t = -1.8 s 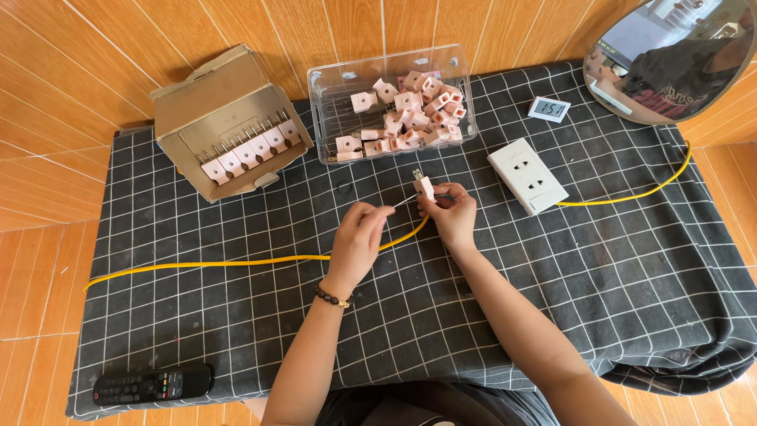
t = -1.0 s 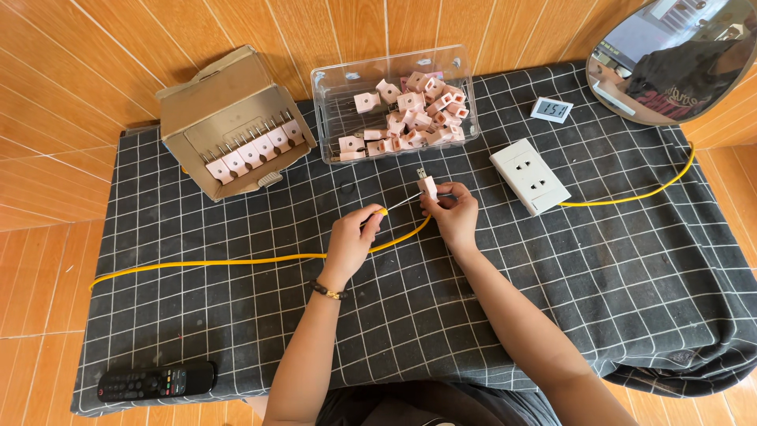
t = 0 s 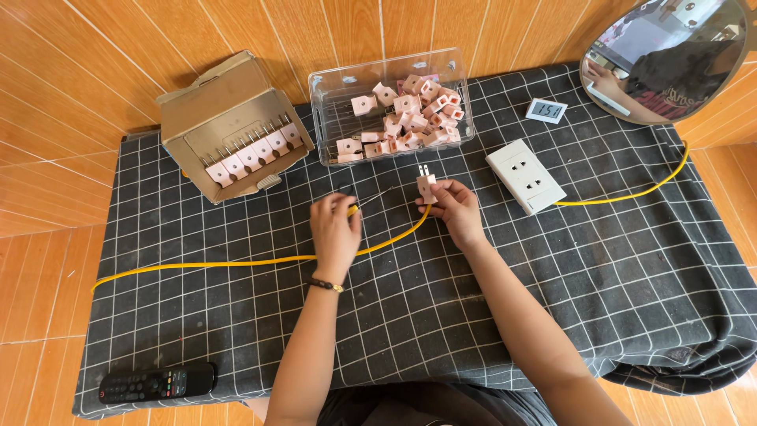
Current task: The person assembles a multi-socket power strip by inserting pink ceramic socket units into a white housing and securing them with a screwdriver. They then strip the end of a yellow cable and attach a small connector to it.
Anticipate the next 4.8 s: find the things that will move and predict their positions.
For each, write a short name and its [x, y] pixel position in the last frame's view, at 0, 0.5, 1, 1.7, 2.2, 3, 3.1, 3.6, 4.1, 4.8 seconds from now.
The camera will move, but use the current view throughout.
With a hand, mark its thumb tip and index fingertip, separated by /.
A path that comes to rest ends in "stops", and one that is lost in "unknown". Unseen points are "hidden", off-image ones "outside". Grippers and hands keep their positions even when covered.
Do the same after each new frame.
pink plug with yellow cable: [427, 188] [446, 199] [400, 213] [391, 217] [399, 217] [393, 211] stops
white power strip with yellow cord: [525, 176] [525, 176] [525, 176] [421, 215] [413, 225] [411, 215] stops
left hand: [356, 212]/[354, 201] [424, 239]/[417, 217] [405, 226]/[399, 208] [399, 224]/[391, 206] [409, 224]/[402, 211] [410, 238]/[396, 194] [409, 237]/[394, 193] [407, 235]/[387, 186] [409, 237]/[392, 195] [410, 236]/[390, 187]
right hand: [432, 184]/[431, 186] [452, 194]/[436, 179] [444, 183]/[462, 171] [414, 246]/[415, 191] [404, 256]/[401, 200] [407, 244]/[412, 188] [407, 243]/[412, 188] [406, 242]/[411, 188] [407, 243]/[414, 178] [406, 242]/[411, 185]

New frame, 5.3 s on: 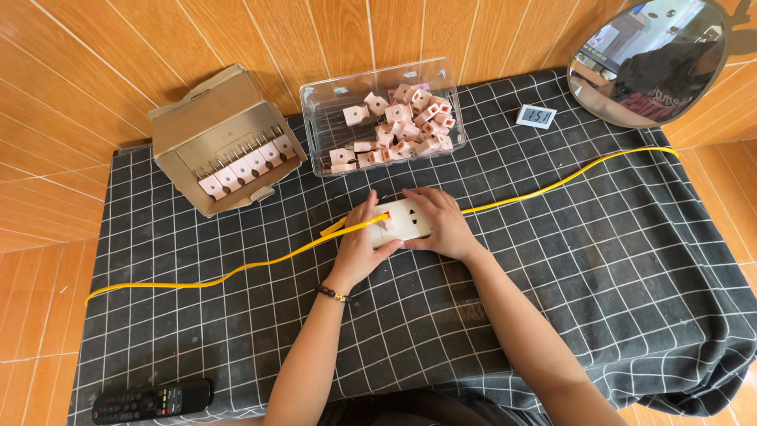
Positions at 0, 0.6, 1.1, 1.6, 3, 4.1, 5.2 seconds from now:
right hand: [400, 250]/[405, 192] [399, 249]/[408, 183] [399, 248]/[409, 181] [400, 248]/[412, 178] [400, 249]/[403, 191] [399, 249]/[405, 183] [399, 248]/[408, 180]

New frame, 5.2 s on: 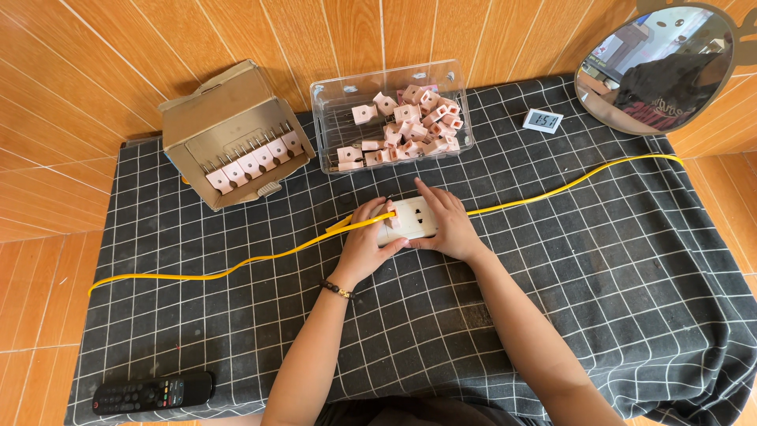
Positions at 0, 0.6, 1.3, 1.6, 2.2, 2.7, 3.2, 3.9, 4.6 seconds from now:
left hand: [406, 243]/[390, 201] [406, 243]/[391, 201] [405, 240]/[378, 189] [406, 243]/[389, 200] [407, 243]/[391, 201] [406, 242]/[390, 202] [406, 243]/[391, 202] [407, 242]/[389, 196] [386, 219]/[388, 204]

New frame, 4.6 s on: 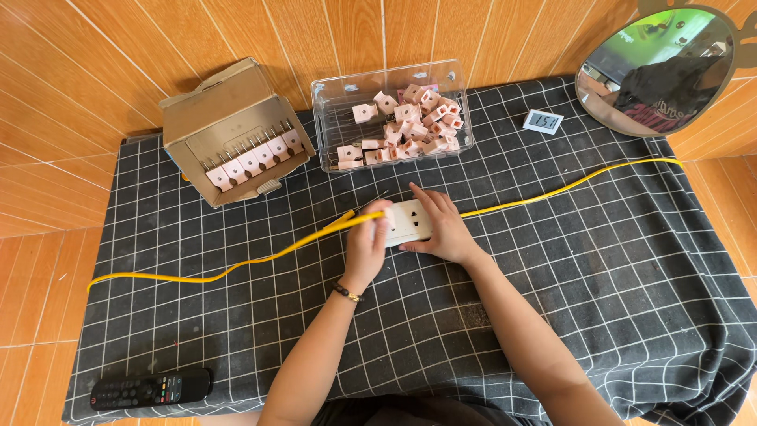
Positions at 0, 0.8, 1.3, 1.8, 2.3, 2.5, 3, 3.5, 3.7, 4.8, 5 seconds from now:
pink plug with yellow cable: [387, 217] [410, 217] stops
left hand: [385, 218]/[388, 202] [414, 233]/[410, 201] [410, 240]/[392, 198] [409, 241]/[395, 199] [409, 242]/[392, 199] [408, 240]/[388, 194] [409, 240]/[390, 196] [408, 241]/[385, 192] [408, 238]/[379, 188] [406, 238]/[379, 188] [409, 240]/[389, 198]

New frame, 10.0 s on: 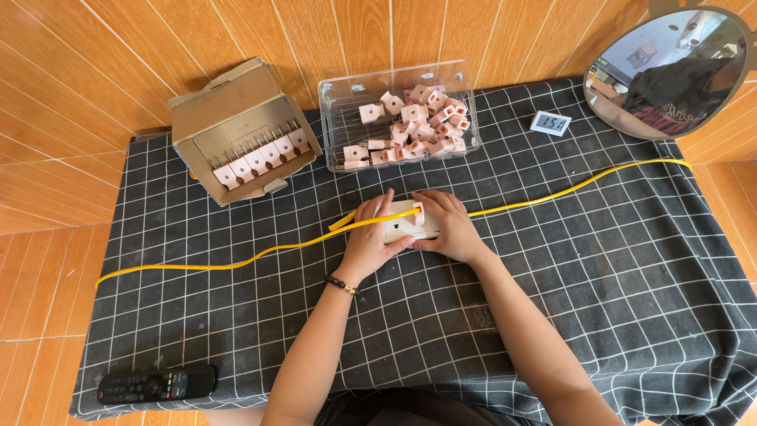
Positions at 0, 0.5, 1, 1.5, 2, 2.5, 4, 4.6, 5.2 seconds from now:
pink plug with yellow cable: [418, 213] [418, 213] [412, 222] [401, 237] [407, 224] [421, 206] [440, 197] stops
yellow-handled screwdriver: [349, 217] [349, 217] [349, 217] [349, 217] [349, 217] [349, 217] [360, 203] [393, 219] [388, 217]
white power strip with yellow cord: [408, 220] [408, 220] [406, 222] [428, 204] [517, 165] [508, 172] stops
left hand: [413, 241]/[391, 190] [412, 238]/[389, 189] [425, 246]/[417, 205] [403, 246]/[401, 226] [412, 235]/[409, 212] [381, 217]/[408, 208] [347, 206]/[354, 199] [394, 226]/[393, 216] [388, 225]/[390, 213]
right hand: [409, 248]/[414, 197] [409, 248]/[414, 197] [414, 248]/[410, 201] [421, 228]/[445, 180] [495, 175]/[553, 161] [462, 186]/[492, 163] [454, 185]/[431, 182] [457, 185]/[430, 182] [448, 188]/[431, 184]

